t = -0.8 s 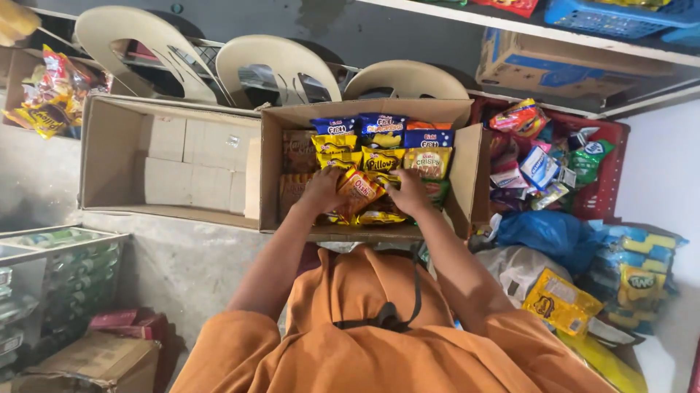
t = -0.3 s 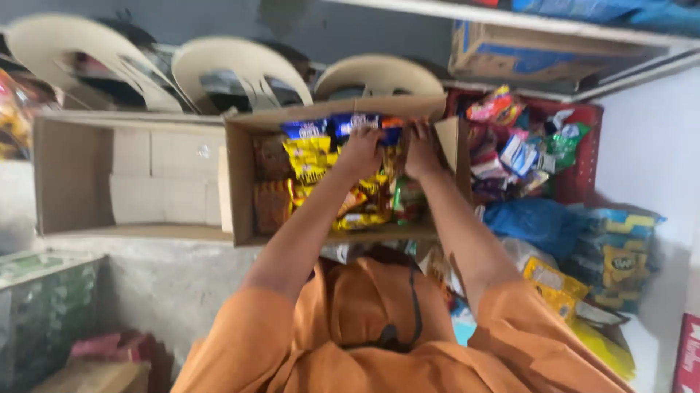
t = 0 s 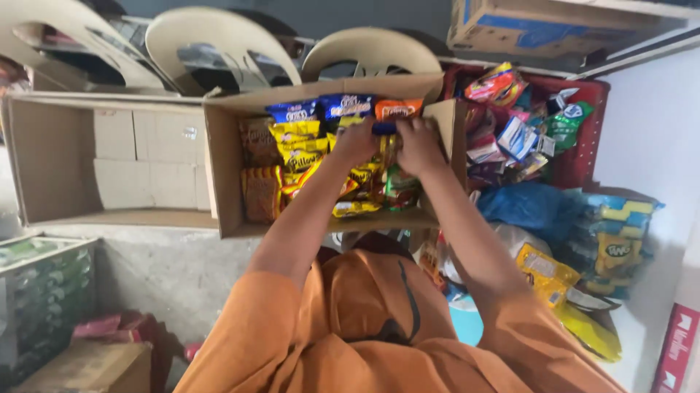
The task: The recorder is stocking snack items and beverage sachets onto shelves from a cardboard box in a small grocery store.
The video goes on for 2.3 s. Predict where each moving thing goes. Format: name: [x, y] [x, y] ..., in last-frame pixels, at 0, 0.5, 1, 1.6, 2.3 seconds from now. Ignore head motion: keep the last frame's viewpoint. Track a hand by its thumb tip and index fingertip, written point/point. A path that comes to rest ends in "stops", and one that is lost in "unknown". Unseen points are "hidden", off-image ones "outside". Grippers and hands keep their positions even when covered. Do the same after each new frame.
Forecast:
bright orange snack packet: [398, 109] [400, 119] [395, 119] [335, 159] [370, 149]
blue fish cracker packet: [385, 128] [395, 132] [406, 136] [394, 126] [394, 126]
left hand: [372, 136]/[371, 118] [380, 124]/[375, 108] [375, 131]/[367, 117] [328, 148]/[322, 143] [324, 194]/[312, 167]
right hand: [403, 150]/[400, 124] [403, 159]/[403, 141] [420, 168]/[414, 139] [378, 162]/[386, 151] [392, 143]/[388, 140]

